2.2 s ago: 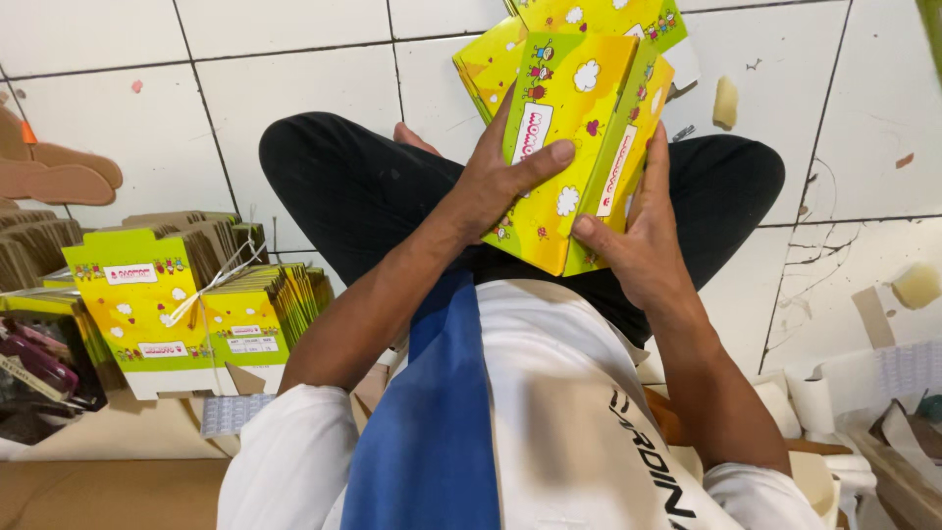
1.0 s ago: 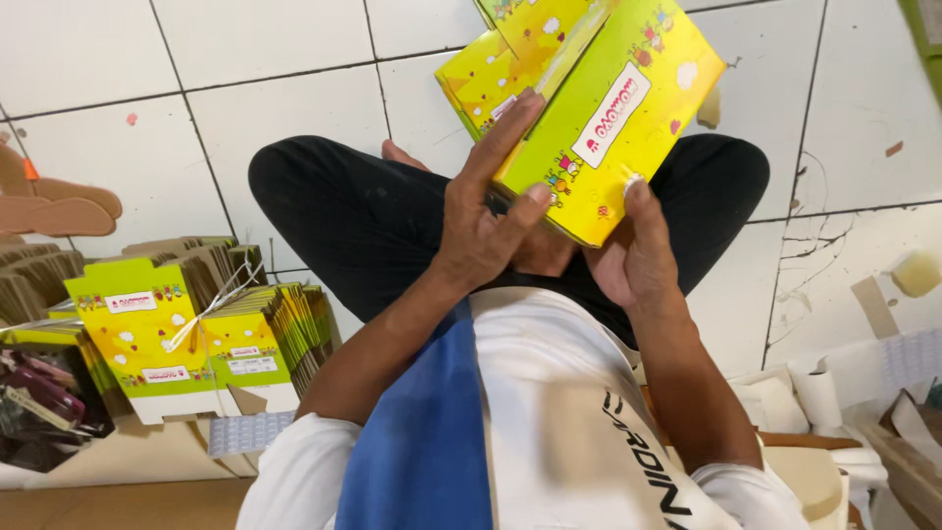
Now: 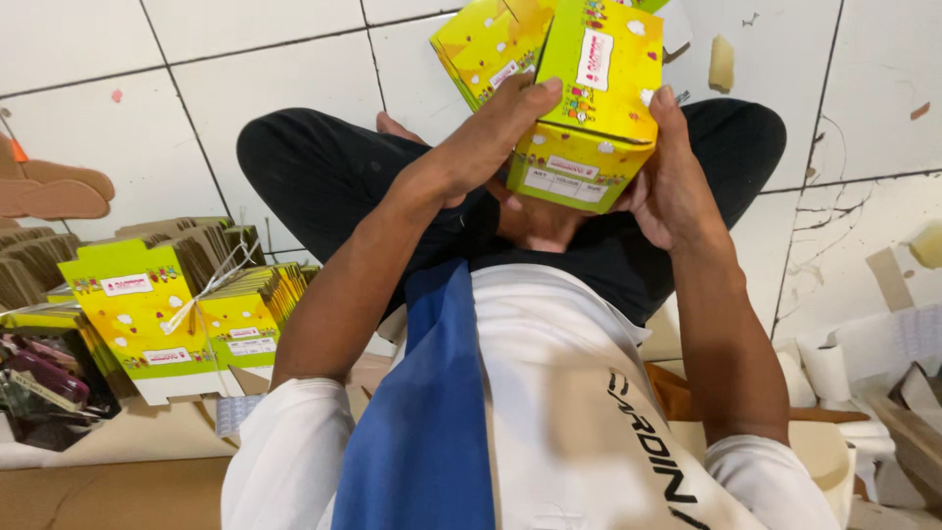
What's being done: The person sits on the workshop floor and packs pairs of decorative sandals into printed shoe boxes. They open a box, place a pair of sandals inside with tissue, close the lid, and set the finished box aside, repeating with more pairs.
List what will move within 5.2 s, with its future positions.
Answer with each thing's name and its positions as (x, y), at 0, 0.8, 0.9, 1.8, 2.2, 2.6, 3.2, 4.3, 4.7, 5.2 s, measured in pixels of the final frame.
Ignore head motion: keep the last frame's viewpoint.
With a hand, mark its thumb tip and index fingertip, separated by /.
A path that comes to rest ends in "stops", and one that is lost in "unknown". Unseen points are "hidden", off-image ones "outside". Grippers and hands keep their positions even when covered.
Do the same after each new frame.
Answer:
yellow-green printed shoe box: (589, 106) (527, 267) (534, 257) hidden hidden hidden hidden hidden hidden hidden
yellow-green printed shoe box: (497, 41) (497, 41) (497, 41) (497, 41) (497, 41) outside (577, 40) (552, 59) (545, 66) (536, 97)
left hand: (549, 95)/(544, 82) (492, 233)/(526, 185) (505, 203)/(536, 159) (395, 109)/(403, 95) (519, 89)/(483, 23) (523, 77)/(481, 12) outside (509, 57)/outside (489, 55)/(475, 47) (474, 63)/(477, 19)
right hand: (668, 98)/(598, 99) (577, 284)/(560, 200) (592, 277)/(581, 198) outside (696, 131)/(709, 117) (685, 119)/(693, 112) (637, 120)/(646, 57) outside (573, 35)/outside (569, 86)/(521, 40)

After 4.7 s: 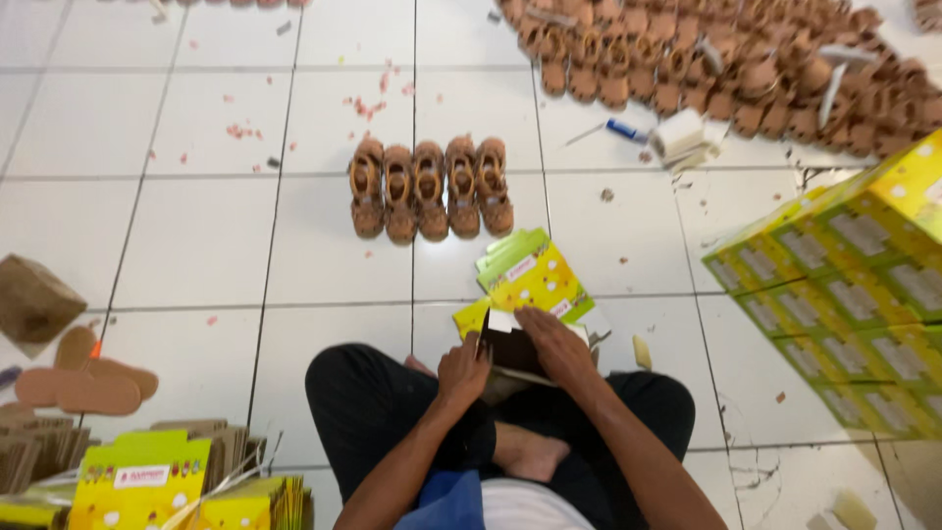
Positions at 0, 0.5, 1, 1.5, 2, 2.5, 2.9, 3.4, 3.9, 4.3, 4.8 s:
yellow-green printed shoe box: (523, 353) (516, 366) (522, 369) (535, 370) (529, 357) (529, 361) (528, 368) (529, 367) (547, 377) (547, 379) (549, 313)
left hand: (489, 342)/(480, 336) (483, 346)/(484, 322) (516, 362)/(493, 298) (513, 364)/(482, 298) (515, 363)/(475, 307) (517, 358)/(482, 318) (514, 363)/(482, 328) (524, 393)/(501, 324) (513, 379)/(505, 337) (523, 400)/(508, 350) (488, 380)/(485, 360)
right hand: (545, 338)/(522, 307) (544, 368)/(513, 337) (550, 372)/(526, 338) (554, 381)/(586, 340) (536, 367)/(585, 342) (560, 382)/(572, 347) (539, 370)/(573, 349) (551, 370)/(570, 351) (574, 379)/(537, 367) (541, 407)/(529, 393) (564, 351)/(561, 333)

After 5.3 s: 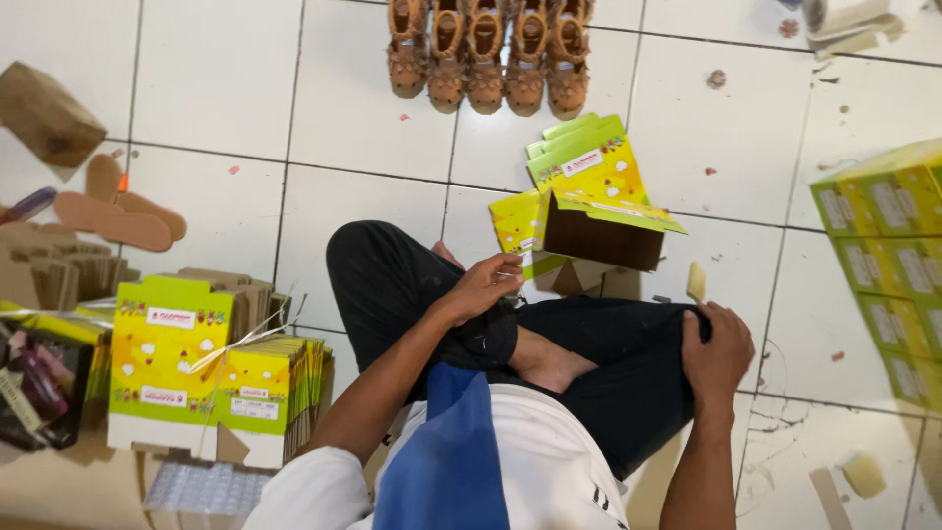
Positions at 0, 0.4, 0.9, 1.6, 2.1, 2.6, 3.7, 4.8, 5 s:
tan flower sandal: (567, 78) (567, 78) (567, 78) (580, 79) (596, 110) (490, 154) (482, 171) stops
tan flower sandal: (524, 77) (524, 77) (524, 77) (524, 77) (524, 77) (524, 77) (531, 73) (529, 364) (521, 368)
left hand: (523, 280)/(524, 263) (520, 277)/(522, 263) (534, 157)/(528, 124) (577, 73)/(572, 70) (565, 95)/(565, 107) (472, 136)/(473, 146) (553, 80)/(542, 68) (499, 213)/(488, 198) (475, 176)/(455, 161)
right hand: (692, 311)/(703, 304) (687, 299)/(697, 301) (685, 297)/(692, 305) (686, 292)/(690, 303) (686, 291)/(693, 302) (693, 293)/(700, 299) (691, 292)/(698, 302) (555, 371)/(543, 341) (535, 376)/(536, 349)

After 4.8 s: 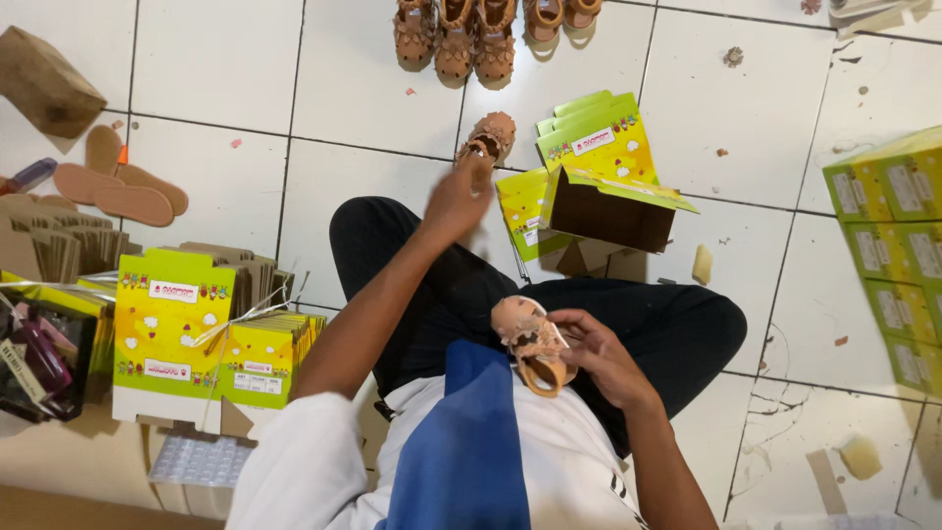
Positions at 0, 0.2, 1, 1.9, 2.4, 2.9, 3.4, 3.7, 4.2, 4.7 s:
tan flower sandal: (486, 147) (485, 147) (548, 236) (525, 273) (552, 291) (551, 298) (512, 327) (525, 341) (560, 277) (534, 266)
tan flower sandal: (531, 343) (523, 347) (627, 261) (588, 289) (589, 324) (588, 332) (571, 315) (587, 335) (600, 214) (573, 205)
left hand: (505, 190)/(494, 174) (481, 152)/(460, 137) (525, 265)/(535, 228) (514, 297)/(515, 267) (526, 319)/(527, 260) (537, 327)/(534, 266) (512, 343)/(520, 296) (517, 344)/(534, 298) (553, 279)/(570, 232) (527, 267)/(542, 232)
right hand: (558, 349)/(546, 320) (537, 354)/(539, 328) (620, 337)/(674, 260) (620, 318)/(614, 288) (601, 333)/(596, 282) (581, 333)/(601, 283) (606, 332)/(588, 297) (607, 328)/(601, 313) (622, 221)/(629, 204) (584, 223)/(583, 191)

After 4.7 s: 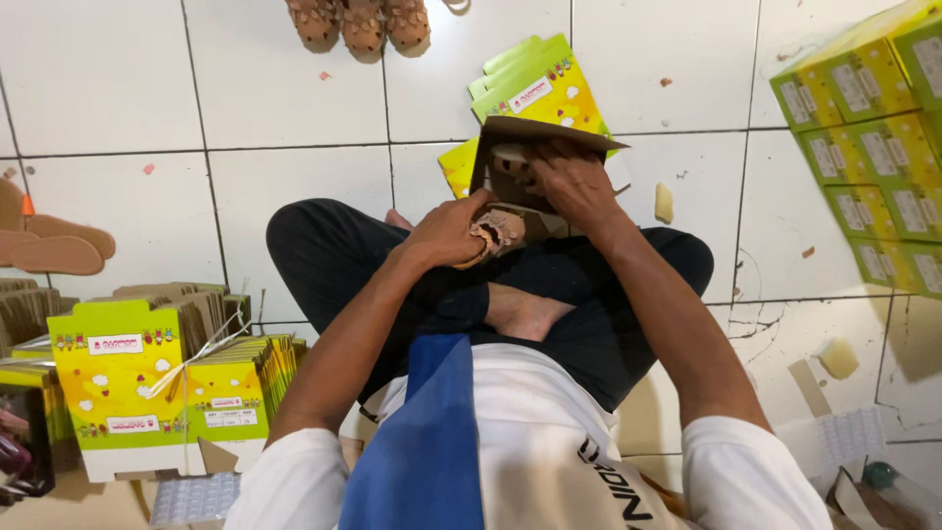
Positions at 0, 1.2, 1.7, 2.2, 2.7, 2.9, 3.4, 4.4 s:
yellow-green printed shoe box: (542, 166) (537, 165) (529, 161) (532, 160) (528, 178) (517, 213) (464, 341) (460, 343)
tan flower sandal: (493, 236) (558, 168) (520, 169) (508, 173) (502, 177) (494, 194) (463, 323) (467, 332)
tan flower sandal: (517, 166) (518, 152) (518, 152) (518, 152) (533, 194) (516, 227) (453, 354) (459, 356)
left hand: (484, 239)/(493, 199) (482, 246)/(484, 179) (482, 246)/(486, 184) (483, 248)/(487, 187) (500, 219)/(467, 179) (468, 207)/(464, 181) (448, 305)/(458, 288) (424, 321)/(429, 289)
right hand: (534, 181)/(526, 148) (567, 214)/(586, 170) (539, 198)/(539, 162) (528, 194)/(524, 170) (579, 190)/(587, 189) (555, 285)/(556, 270) (497, 307)/(493, 276) (506, 300)/(498, 285)

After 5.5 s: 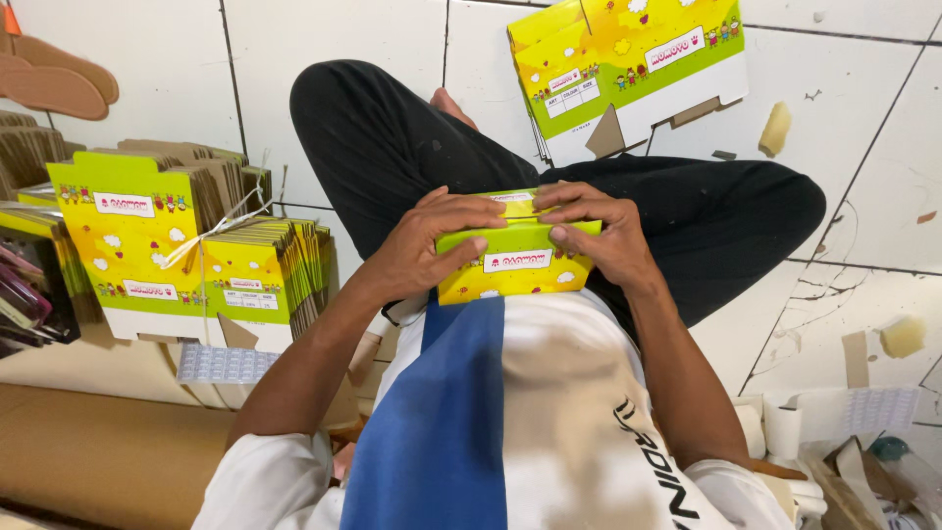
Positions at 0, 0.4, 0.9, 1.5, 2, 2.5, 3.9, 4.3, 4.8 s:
yellow-green printed shoe box: (512, 250) (510, 247) (500, 255) (503, 247) (493, 258) (577, 188) hidden hidden hidden
left hand: (485, 243)/(498, 223) (483, 216)/(488, 195) (467, 227)/(478, 220) (476, 218)/(469, 204) (468, 250)/(474, 201) (501, 192)/(493, 114) (469, 117)/(451, 86) (569, 88)/outside (574, 82)/(555, 14)
right hand: (551, 235)/(545, 218) (543, 217)/(541, 200) (531, 223)/(523, 212) (528, 204)/(528, 197) (514, 233)/(523, 201) (604, 209)/(609, 144) outside (757, 187)/(796, 170) (767, 181)/(802, 165)

